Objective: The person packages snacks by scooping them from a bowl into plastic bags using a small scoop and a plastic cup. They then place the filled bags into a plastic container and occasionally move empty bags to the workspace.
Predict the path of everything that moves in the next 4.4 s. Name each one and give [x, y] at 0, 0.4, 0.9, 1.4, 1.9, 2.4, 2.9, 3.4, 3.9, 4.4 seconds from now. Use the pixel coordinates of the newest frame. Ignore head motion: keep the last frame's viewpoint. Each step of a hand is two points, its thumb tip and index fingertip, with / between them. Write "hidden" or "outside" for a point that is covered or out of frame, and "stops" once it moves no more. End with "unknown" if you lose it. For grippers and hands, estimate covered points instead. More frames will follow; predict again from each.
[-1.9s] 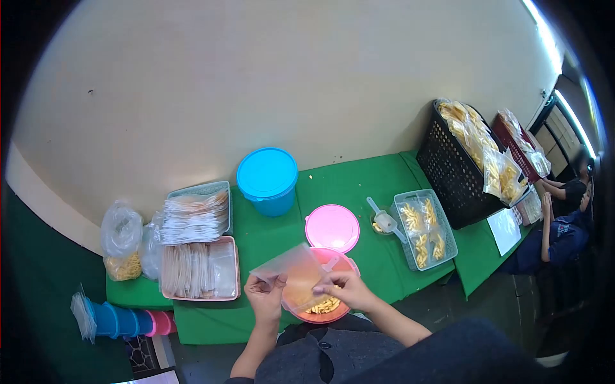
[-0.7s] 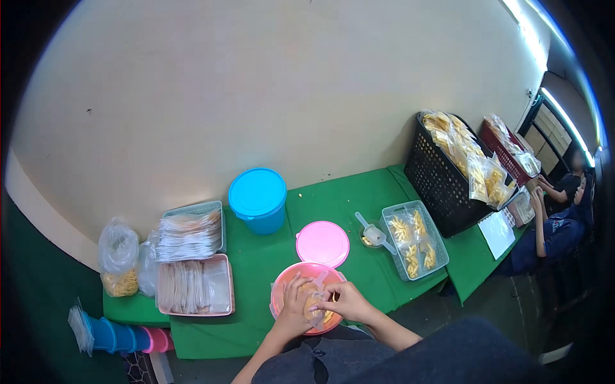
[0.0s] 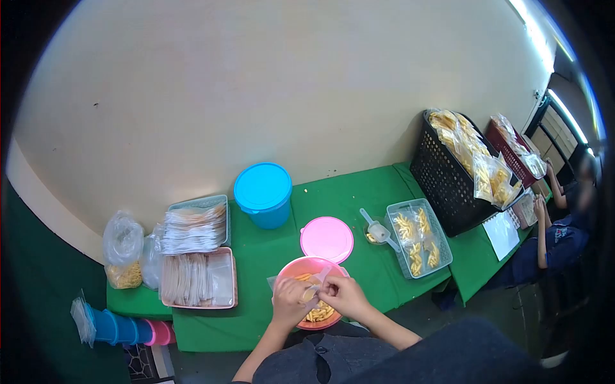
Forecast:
clear plastic zip bag: [300, 291] [286, 293] [235, 296] [268, 295] [269, 294] [264, 292] [264, 283] [309, 286] [323, 292] [323, 290]
translucent plastic scoop: [321, 277] [321, 277] [321, 277] [317, 290] [317, 297] [307, 295] [330, 279] [341, 281] [351, 286] [340, 278]
left hand: [320, 298]/[312, 286] [307, 296]/[295, 286] [248, 293]/[233, 283] [281, 297]/[267, 284] [279, 298]/[268, 285] [277, 294]/[261, 280] [282, 276]/[260, 259] [316, 290]/[309, 267] [326, 294]/[324, 272] [333, 296]/[323, 275]
right hand: [317, 297]/[326, 296] [307, 314]/[306, 276] [297, 311]/[291, 281] [329, 288]/[322, 280] [318, 306]/[327, 307] [309, 295]/[315, 299] [346, 275]/[347, 276] [360, 273]/[367, 273] [367, 283]/[372, 277] [351, 280]/[348, 270]

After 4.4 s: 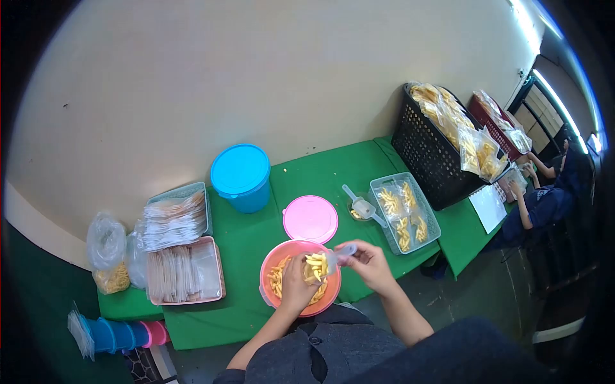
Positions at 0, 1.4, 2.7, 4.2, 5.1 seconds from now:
clear plastic zip bag: [311, 273] [235, 283] [269, 282] [284, 288] [296, 285]
translucent plastic scoop: [328, 260] [287, 260] [332, 251] hidden hidden
left hand: [322, 278]/[310, 257] [231, 282]/[219, 246] [282, 287]/[264, 260] [276, 276]/[280, 264] [282, 280]/[280, 281]
right hand: [340, 261]/[335, 251] [295, 258]/[293, 255] [358, 221]/[349, 224] [295, 276]/[295, 267] [294, 274]/[291, 271]

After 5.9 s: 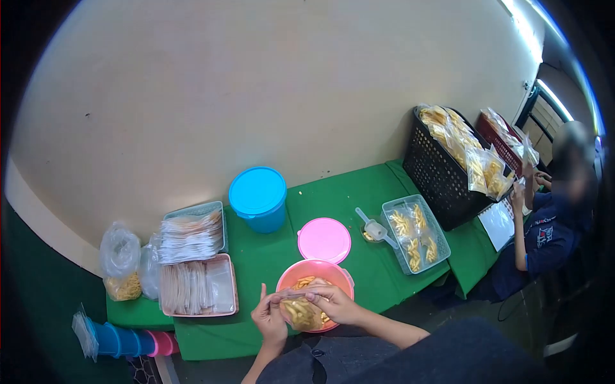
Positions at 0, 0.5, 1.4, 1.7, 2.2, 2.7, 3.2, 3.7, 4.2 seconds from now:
clear plastic zip bag: [301, 309] [312, 301] [323, 285] [304, 275] [307, 276] [301, 280] [429, 225] [428, 247] [425, 247]
left hand: [279, 295]/[286, 295] [298, 291]/[296, 293] [308, 293]/[308, 292] [295, 285]/[296, 288] [297, 289]/[282, 268] [308, 286]/[295, 269] [227, 287]/[223, 285] [220, 306]/[203, 296] [213, 297]/[195, 289]
right hand: [306, 296]/[297, 292] [313, 287]/[305, 280] [337, 263]/[322, 262] [321, 277]/[318, 287] [324, 284]/[327, 288] [322, 296]/[321, 286] [434, 236]/[437, 228] [424, 258]/[429, 258] [420, 253]/[425, 243]

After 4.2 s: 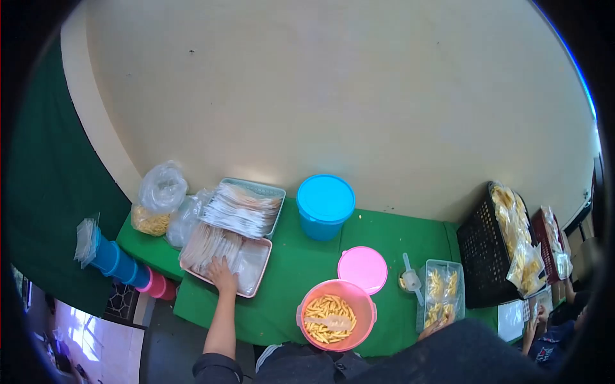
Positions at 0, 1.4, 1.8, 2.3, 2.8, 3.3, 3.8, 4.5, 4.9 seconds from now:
clear plastic zip bag: hidden [305, 301] [316, 307] [320, 309] [317, 310] [332, 306] [281, 296] [300, 303] [305, 308]
translucent plastic scoop: [333, 323] [333, 323] [333, 323] [333, 323] [333, 323] [333, 323] [333, 323] [340, 302] [325, 331]
left hand: [237, 273]/[224, 258] [299, 307]/[295, 296] [316, 308]/[315, 294] [333, 320]/[335, 303] [336, 324]/[332, 306] [347, 316]/[330, 289] [294, 293]/[284, 276] [309, 312]/[304, 292] [313, 318]/[310, 298]
right hand: [442, 318]/[450, 311] [330, 313]/[327, 297] [338, 314]/[338, 311] [337, 322]/[343, 321] [353, 323]/[361, 306] [326, 328]/[332, 311] [313, 325]/[309, 313] [345, 313]/[343, 309] [336, 335]/[329, 331]

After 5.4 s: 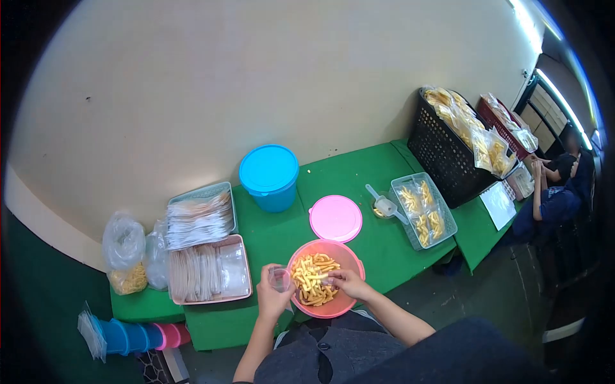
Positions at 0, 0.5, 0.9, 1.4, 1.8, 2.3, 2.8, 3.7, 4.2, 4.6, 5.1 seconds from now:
clear plastic zip bag: [280, 280] [256, 289] [268, 291] [303, 279] [308, 282] [301, 277] [286, 271] [289, 270] [291, 270] [292, 269] [302, 274]
translucent plastic scoop: [318, 279] [327, 273] [336, 263] [331, 269] [324, 273] [321, 268] [311, 266] [322, 290] [327, 290] [328, 278] [325, 264]
pink bowl of snacks: [325, 278] [310, 279] stops
left hand: [294, 282]/[280, 268] [271, 284]/[255, 272] [288, 281]/[269, 268] [315, 286]/[306, 264] [313, 288]/[309, 265] [311, 282]/[303, 262] [300, 271]/[280, 255] [300, 275]/[283, 255] [301, 275]/[285, 256] [300, 274]/[285, 255] [313, 280]/[303, 255]
right hand: [328, 279]/[321, 277] [345, 269]/[341, 266] [367, 257]/[359, 255] [353, 254]/[347, 259] [331, 262]/[334, 261] [331, 261]/[329, 260] [317, 272]/[320, 272] [324, 284]/[329, 284] [333, 275]/[348, 282] [350, 252]/[360, 265] [341, 242]/[346, 257]

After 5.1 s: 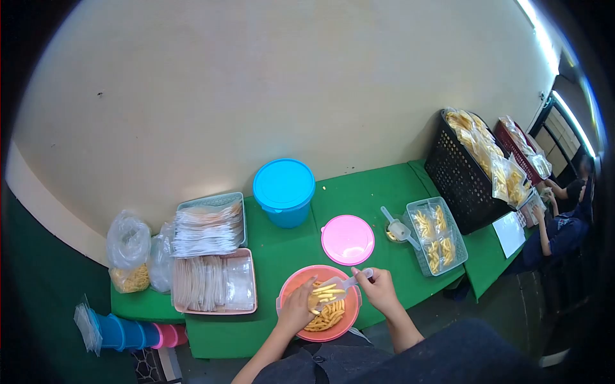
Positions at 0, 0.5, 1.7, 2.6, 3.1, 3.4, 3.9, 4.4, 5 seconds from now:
clear plastic zip bag: [313, 301] [319, 298] [307, 314] [445, 251] [439, 255] stops
clear plastic zip bag: hidden hidden hidden hidden hidden [239, 276] [240, 275] [240, 271] [289, 296]
translucent plastic scoop: [334, 288] [350, 308] hidden [311, 292] [311, 292] [311, 292] [311, 292] [311, 292] hidden
left hand: [322, 304]/[313, 279] [324, 312]/[319, 276] [301, 303]/[299, 300] [253, 302]/[231, 287] [252, 299]/[232, 285] [253, 285]/[237, 284] [256, 266]/[235, 269] [252, 258]/[237, 258] [290, 298]/[281, 276]
right hand: [355, 271]/[358, 286] [348, 284]/[360, 290] [310, 304]/[307, 299] [433, 242]/[439, 240] [420, 249]/[421, 246] [379, 260]/[375, 256] [334, 270]/[328, 270] [329, 281]/[321, 281] [311, 297]/[307, 285]

